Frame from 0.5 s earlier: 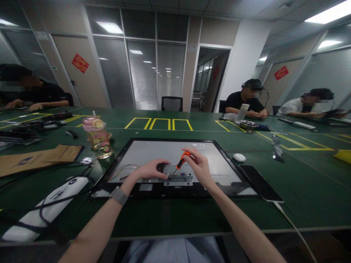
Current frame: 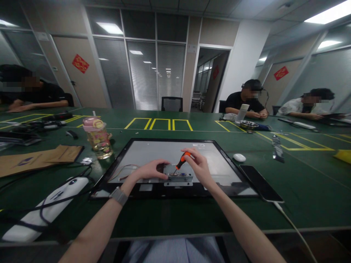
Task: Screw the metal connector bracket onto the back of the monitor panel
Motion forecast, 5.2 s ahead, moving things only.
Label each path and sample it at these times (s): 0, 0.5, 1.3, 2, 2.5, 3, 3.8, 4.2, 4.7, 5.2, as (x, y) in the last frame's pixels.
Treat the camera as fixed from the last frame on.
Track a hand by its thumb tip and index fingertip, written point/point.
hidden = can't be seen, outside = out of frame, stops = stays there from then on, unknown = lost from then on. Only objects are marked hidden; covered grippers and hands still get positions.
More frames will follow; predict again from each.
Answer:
orange and black screwdriver: (180, 164) (180, 164) (181, 163) (181, 163) (180, 163) (180, 163) (180, 163) (180, 162) (194, 160) (192, 161)
right hand: (186, 156)/(181, 152) (184, 157)/(181, 150) (189, 154)/(184, 152) (187, 155)/(185, 149) (185, 157)/(182, 148) (184, 159)/(180, 149) (185, 157)/(181, 150) (186, 156)/(184, 146) (193, 153)/(194, 144) (191, 153)/(192, 147)

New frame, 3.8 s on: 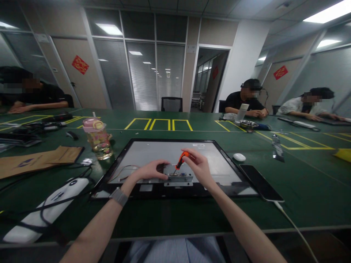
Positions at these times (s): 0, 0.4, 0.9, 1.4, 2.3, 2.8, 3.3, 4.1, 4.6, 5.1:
orange and black screwdriver: (180, 163) (180, 162) (194, 160) (192, 161) stops
right hand: (184, 158)/(181, 150) (186, 156)/(184, 146) (193, 153)/(194, 144) (191, 153)/(192, 147) (197, 147)/(192, 145) (197, 148)/(192, 150) (195, 150)/(191, 152) (189, 154)/(189, 151) (189, 153)/(189, 149) (193, 151)/(189, 153)

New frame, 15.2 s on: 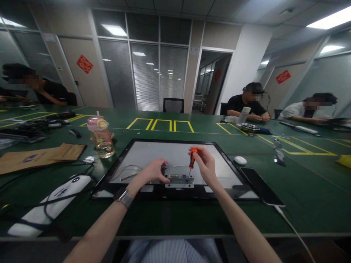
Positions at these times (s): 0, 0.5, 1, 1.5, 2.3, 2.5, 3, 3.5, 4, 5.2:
left hand: (168, 182)/(167, 167) (168, 183)/(168, 167) (169, 169)/(168, 168) (168, 167)/(169, 165) (168, 167)/(169, 164) (168, 167)/(169, 164) (167, 172)/(167, 165) (166, 180)/(167, 166) stops

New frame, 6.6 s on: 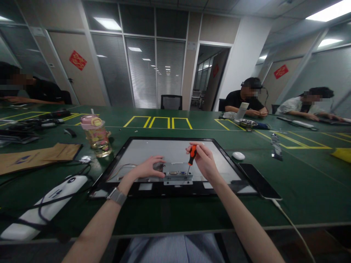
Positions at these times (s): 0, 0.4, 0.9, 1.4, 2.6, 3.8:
right hand: (197, 147)/(192, 144) (191, 150)/(191, 147) (192, 150)/(190, 148) (193, 150)/(189, 146) (197, 147)/(191, 146) (192, 150)/(193, 142)

